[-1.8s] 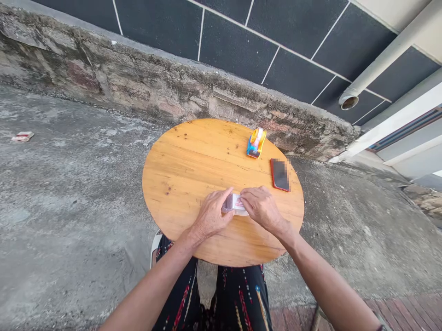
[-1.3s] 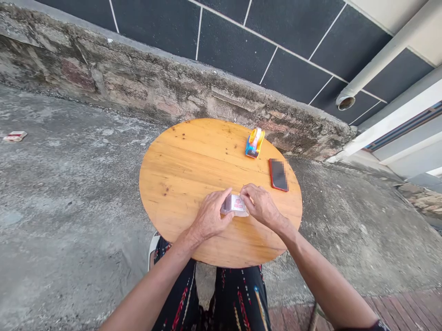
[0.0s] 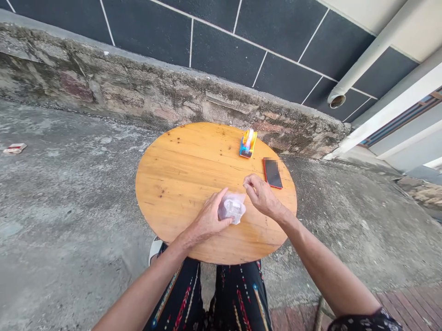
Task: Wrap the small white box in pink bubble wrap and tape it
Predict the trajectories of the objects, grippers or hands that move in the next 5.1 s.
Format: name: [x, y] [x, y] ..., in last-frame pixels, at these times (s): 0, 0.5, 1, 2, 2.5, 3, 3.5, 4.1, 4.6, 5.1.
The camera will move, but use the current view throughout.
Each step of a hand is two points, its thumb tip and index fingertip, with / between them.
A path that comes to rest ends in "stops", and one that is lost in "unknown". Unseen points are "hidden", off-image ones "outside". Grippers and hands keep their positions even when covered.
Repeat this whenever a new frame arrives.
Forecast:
small white box: [232, 211] [234, 210] [238, 211] [240, 213] [246, 207] stops
pink bubble wrap sheet: [233, 207] [235, 201] [238, 198] [237, 200] [236, 203] [241, 199] [242, 200] [237, 195] [233, 197] [236, 190]
left hand: [230, 218]/[228, 188] [227, 218]/[227, 194] [227, 218]/[235, 209] [228, 222]/[234, 211] [229, 183]/[229, 173] [224, 182]/[226, 175] [242, 192]/[228, 194] [217, 182]/[215, 187] [218, 186]/[213, 190] [217, 181]/[216, 181]
right hand: [248, 185]/[248, 189] [249, 175]/[250, 178] [248, 166]/[248, 169] [250, 168]/[252, 173] [242, 190]/[244, 195] [260, 193]/[263, 203] [258, 199]/[259, 194] [263, 195]/[259, 188] [256, 197]/[253, 194] [257, 187]/[250, 184]

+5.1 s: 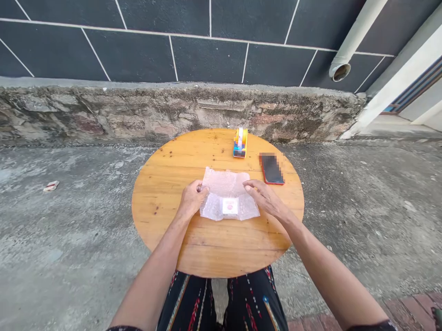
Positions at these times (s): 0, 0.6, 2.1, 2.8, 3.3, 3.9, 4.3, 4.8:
small white box: [230, 207] [230, 207] [274, 200] stops
pink bubble wrap sheet: [229, 195] [228, 206] [228, 212] [228, 214] [227, 213] stops
left hand: [207, 188]/[207, 188] [207, 190]/[208, 188] [205, 190]/[207, 187] [203, 192]/[206, 185] [203, 192]/[205, 183] [217, 200]/[216, 201] [215, 206]/[217, 204] [215, 208]/[216, 205]
right hand: [247, 188]/[242, 186] [247, 255]/[237, 249] [265, 204]/[264, 189] [240, 196]/[234, 194] [231, 198]/[226, 192] [237, 211]/[231, 199] [243, 213]/[239, 202] [235, 241]/[230, 232]

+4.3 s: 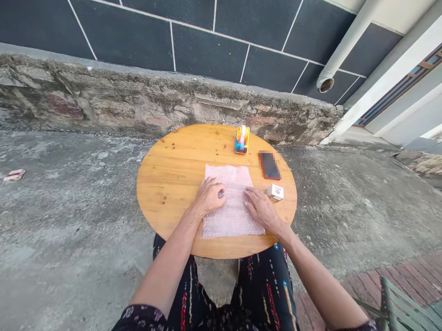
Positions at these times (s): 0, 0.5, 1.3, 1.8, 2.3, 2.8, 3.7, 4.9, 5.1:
small white box: [276, 193] [276, 193] [275, 193] [275, 193] [240, 193] [232, 194] stops
left hand: [222, 196]/[224, 194] [223, 198]/[223, 195] [220, 191]/[225, 191] [213, 186]/[219, 184] [218, 190]/[222, 187] [218, 191]/[223, 190] [218, 191]/[222, 191] [231, 203]/[238, 190] [234, 202]/[240, 188]
right hand: [248, 202]/[244, 193] [243, 226]/[237, 219] [281, 200]/[281, 186] [278, 199]/[276, 184] [245, 200]/[240, 184] [236, 201]/[229, 186] [235, 203]/[228, 188] [239, 230]/[237, 231] [240, 232]/[237, 232]

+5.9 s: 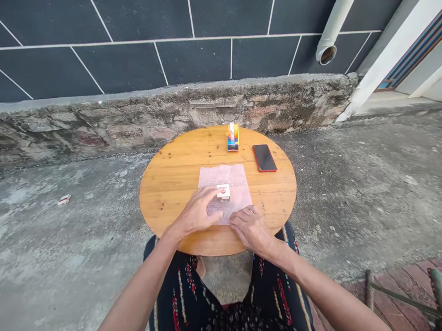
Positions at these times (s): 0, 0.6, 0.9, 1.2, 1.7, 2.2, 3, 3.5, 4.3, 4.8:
small white box: [223, 192] [222, 205] [222, 205] [222, 205] [222, 205] [220, 205] [221, 205] [220, 204] hidden hidden
left hand: [219, 214]/[225, 192] [212, 223]/[215, 227] [213, 204]/[215, 207] [214, 202]/[216, 204] [216, 201]/[218, 201] [194, 207]/[197, 203] [206, 208]/[202, 212] [214, 208]/[210, 208] [216, 203]/[214, 203] [219, 203]/[218, 205]
right hand: [233, 224]/[231, 226] [239, 226]/[236, 227] [240, 202]/[241, 206] [244, 201]/[247, 206] [235, 213]/[228, 209] [224, 213]/[218, 212] stops

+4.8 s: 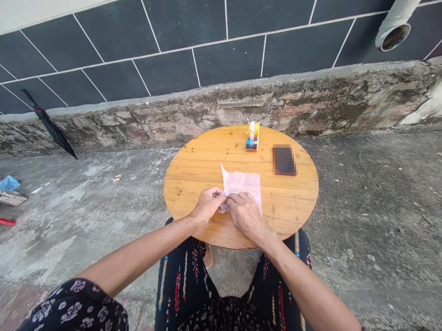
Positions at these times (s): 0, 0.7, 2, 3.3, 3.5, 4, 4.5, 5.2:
pink bubble wrap sheet: [241, 188] [240, 188] [240, 190] [239, 188] [234, 187] [231, 185] [224, 185] [220, 187]
left hand: [227, 197]/[225, 199] [228, 206]/[233, 209] [230, 208]/[236, 204] [231, 209]/[239, 207] [231, 209]/[239, 206] [227, 205]/[233, 196] [226, 207]/[231, 195] [225, 207]/[227, 195]
right hand: [231, 206]/[227, 206] [239, 207]/[231, 195] [261, 208]/[262, 206] [244, 200]/[247, 205] [242, 201]/[243, 203] [233, 203]/[232, 195] [234, 208]/[231, 195] [226, 208]/[230, 193]

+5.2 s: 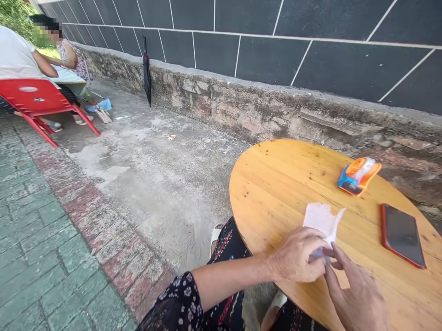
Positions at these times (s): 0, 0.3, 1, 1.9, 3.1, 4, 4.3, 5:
pink bubble wrap sheet: [322, 230] [327, 230] [334, 235] [336, 238] [334, 237] [338, 242] stops
left hand: [327, 263]/[336, 250] [319, 252]/[337, 248] [321, 252]/[329, 253] [323, 254]/[329, 257] [326, 255]/[334, 258] [324, 252]/[335, 258] [324, 253]/[334, 257] [326, 255]/[334, 258]
right hand: [328, 265]/[333, 245] [328, 263]/[331, 246] [332, 266]/[336, 245] [358, 255]/[343, 241] [339, 243]/[334, 249] [354, 245]/[339, 244] [343, 240]/[333, 241] [357, 256]/[343, 243]

